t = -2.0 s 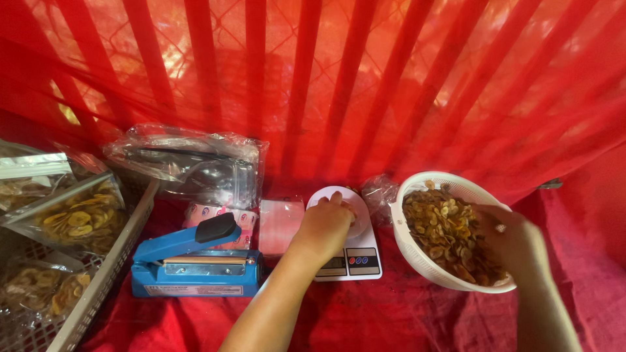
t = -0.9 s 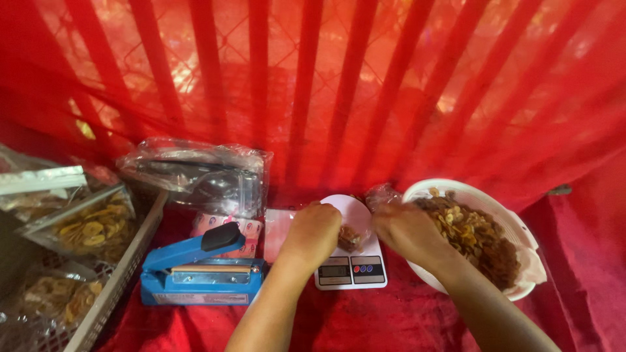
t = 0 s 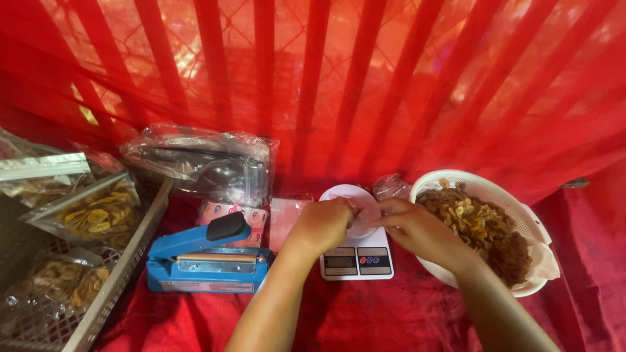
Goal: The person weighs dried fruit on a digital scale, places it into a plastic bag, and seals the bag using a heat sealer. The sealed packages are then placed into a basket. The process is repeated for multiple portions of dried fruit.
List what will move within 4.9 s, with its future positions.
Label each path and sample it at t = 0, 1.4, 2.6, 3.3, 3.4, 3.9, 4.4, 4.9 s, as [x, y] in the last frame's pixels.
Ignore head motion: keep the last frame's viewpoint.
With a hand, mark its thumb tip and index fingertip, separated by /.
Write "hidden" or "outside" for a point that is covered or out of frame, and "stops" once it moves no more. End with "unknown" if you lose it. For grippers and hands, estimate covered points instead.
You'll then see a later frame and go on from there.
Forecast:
left hand: [340, 223]/[354, 216] [335, 220]/[341, 214] [339, 217]/[348, 215] [342, 215]/[351, 214] [341, 216]/[353, 214] [341, 218]/[347, 215] [331, 220]/[333, 214] [335, 211]/[330, 205]
right hand: [384, 230]/[370, 225] [453, 211]/[456, 206] [458, 229]/[453, 224] [374, 220]/[372, 211] [392, 220]/[388, 210] [375, 240]/[367, 223] [379, 225]/[376, 224] [374, 218]/[381, 213]

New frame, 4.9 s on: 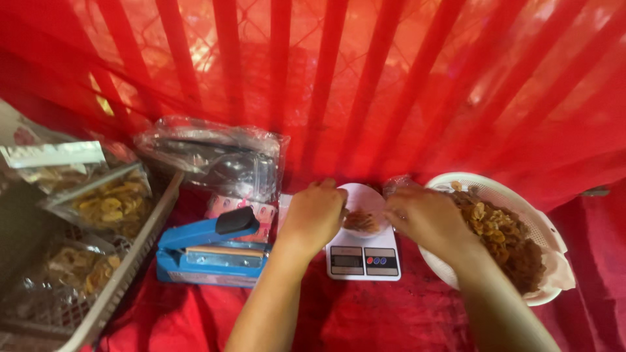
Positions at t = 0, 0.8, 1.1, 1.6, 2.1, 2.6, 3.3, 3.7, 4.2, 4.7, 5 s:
small clear bag of banana chips: [361, 219] [354, 189] [358, 184] [368, 194] [346, 195] [341, 198] [340, 208] [329, 204] [322, 197] [328, 197] [329, 203]
left hand: [345, 210]/[340, 204] [350, 172]/[344, 167] [341, 163]/[328, 137] [354, 204]/[363, 190] [327, 194]/[329, 194] [318, 194]/[325, 194] [320, 197]/[325, 197] [309, 195]/[312, 197] [301, 192]/[304, 193] [309, 187]/[311, 190] [313, 190]/[315, 191]
right hand: [384, 218]/[391, 214] [369, 179]/[354, 171] [382, 178]/[375, 173] [389, 177]/[379, 176] [368, 183]/[362, 178] [364, 188]/[359, 181] [362, 188]/[353, 187] [347, 196]/[342, 188] [347, 195]/[340, 193] [354, 188]/[345, 188] [351, 189]/[343, 185]

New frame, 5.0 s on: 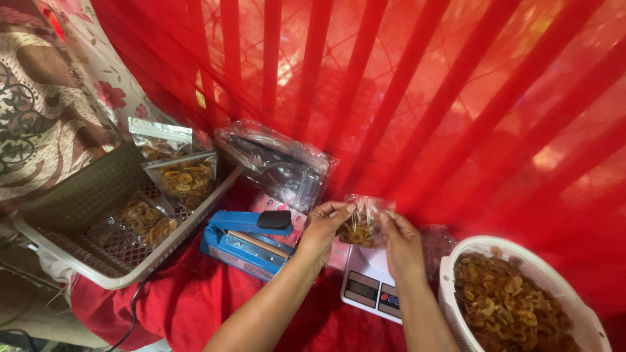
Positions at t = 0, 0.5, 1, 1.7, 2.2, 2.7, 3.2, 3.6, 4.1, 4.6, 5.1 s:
small clear bag of banana chips: [363, 223] [351, 228] [353, 227] [356, 229] [346, 223] [342, 234] [273, 244] [247, 247] [251, 250] [242, 252] [243, 249]
left hand: [351, 206]/[352, 208] [332, 210]/[333, 214] [334, 210]/[332, 211] [330, 209]/[331, 213] [319, 208]/[320, 210] [316, 217]/[316, 218] [264, 271]/[265, 252] [250, 269]/[254, 250] [256, 272]/[246, 250] [246, 263]/[237, 244] [244, 260]/[231, 244]
right hand: [387, 215]/[381, 210] [383, 208]/[372, 202] [376, 213]/[368, 208] [381, 212]/[369, 204] [372, 221]/[367, 217] [364, 216]/[353, 216] [287, 223]/[281, 213] [269, 263]/[255, 254] [273, 252]/[256, 235] [256, 266]/[237, 239] [260, 287]/[242, 249]

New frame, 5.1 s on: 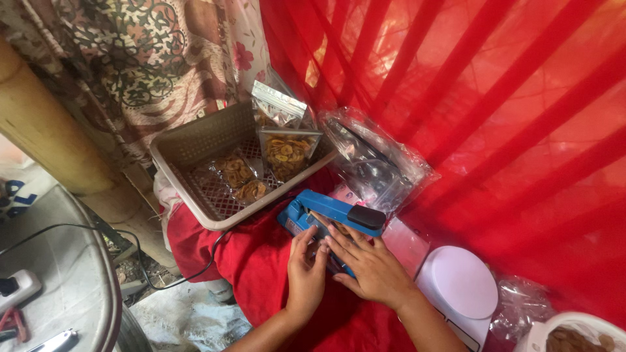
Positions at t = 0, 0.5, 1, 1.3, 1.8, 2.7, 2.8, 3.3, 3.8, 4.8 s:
small clear bag of banana chips: [328, 235] [331, 233] [334, 238] [336, 236] [337, 240] [340, 241] [340, 240] [340, 240] [344, 239] [345, 244]
left hand: [324, 245]/[316, 226] [330, 248]/[317, 227] [330, 246]/[313, 222] [331, 245]/[311, 221] [331, 247]/[312, 222] [335, 244]/[324, 231] [334, 245]/[325, 231] [336, 249]/[325, 230] [341, 246]/[329, 228] [336, 256]/[337, 239]
right hand: [335, 277]/[329, 236] [345, 282]/[340, 243] [367, 260]/[355, 234] [374, 242]/[372, 210] [371, 259]/[366, 238] [369, 260]/[367, 241] [369, 261]/[368, 242] [368, 259]/[367, 240] [369, 235]/[364, 217] [366, 242]/[361, 220]

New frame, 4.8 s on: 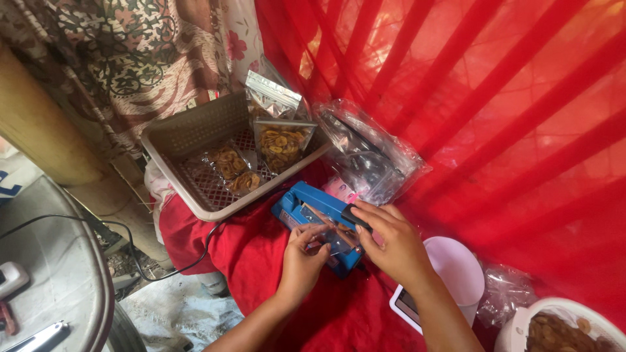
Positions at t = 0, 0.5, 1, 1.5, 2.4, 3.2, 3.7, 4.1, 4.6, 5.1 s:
small clear bag of banana chips: [337, 235] [333, 231] [329, 229] [329, 230] [324, 224] [327, 226] [365, 243] [420, 255] [432, 268] [432, 268]
left hand: [328, 246]/[330, 229] [326, 245]/[317, 221] [332, 240]/[315, 214] [330, 240]/[312, 214] [322, 228]/[322, 236] [328, 230]/[329, 239] [368, 233]/[372, 242] [417, 233]/[416, 229] [433, 251]/[439, 245] [432, 253]/[437, 249]
right hand: [359, 231]/[354, 210] [355, 227]/[351, 207] [352, 238]/[348, 216] [351, 245]/[348, 222] [351, 244]/[349, 226] [353, 240]/[351, 222] [382, 250]/[388, 211] [414, 258]/[413, 242] [437, 260]/[427, 246] [434, 261]/[424, 247]

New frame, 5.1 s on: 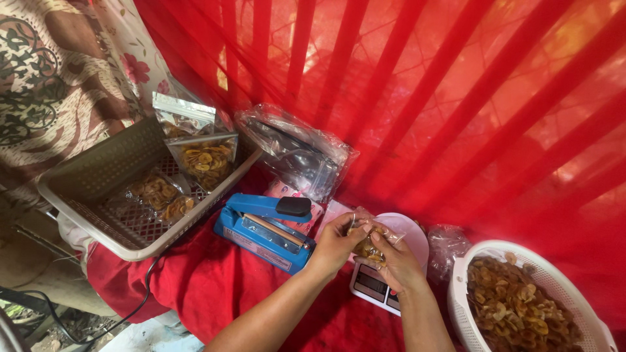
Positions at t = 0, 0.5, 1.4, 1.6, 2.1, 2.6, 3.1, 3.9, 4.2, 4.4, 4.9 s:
small clear bag of banana chips: [374, 241] [374, 231] [375, 236] [375, 237] [377, 240] [194, 171] [177, 189] stops
empty clear plastic bag: hidden hidden hidden hidden hidden hidden hidden [372, 228] [397, 226] [384, 224] [393, 228]
left hand: [368, 226]/[372, 222] [361, 219]/[367, 224] [369, 225]/[371, 219] [368, 226]/[371, 222] [369, 224]/[371, 220] [170, 156]/[172, 155] [328, 276]/[340, 263] [357, 216]/[359, 203] [373, 228]/[380, 225] [375, 221]/[374, 220] [383, 216]/[374, 216]
right hand: [375, 233]/[364, 223] [397, 226]/[391, 220] [377, 234]/[371, 225] [378, 234]/[374, 226] [379, 239]/[371, 227] [342, 265]/[338, 257] [350, 255]/[344, 247] [386, 239]/[381, 235] [432, 221]/[424, 218] [422, 226]/[432, 213] [402, 228]/[409, 220]

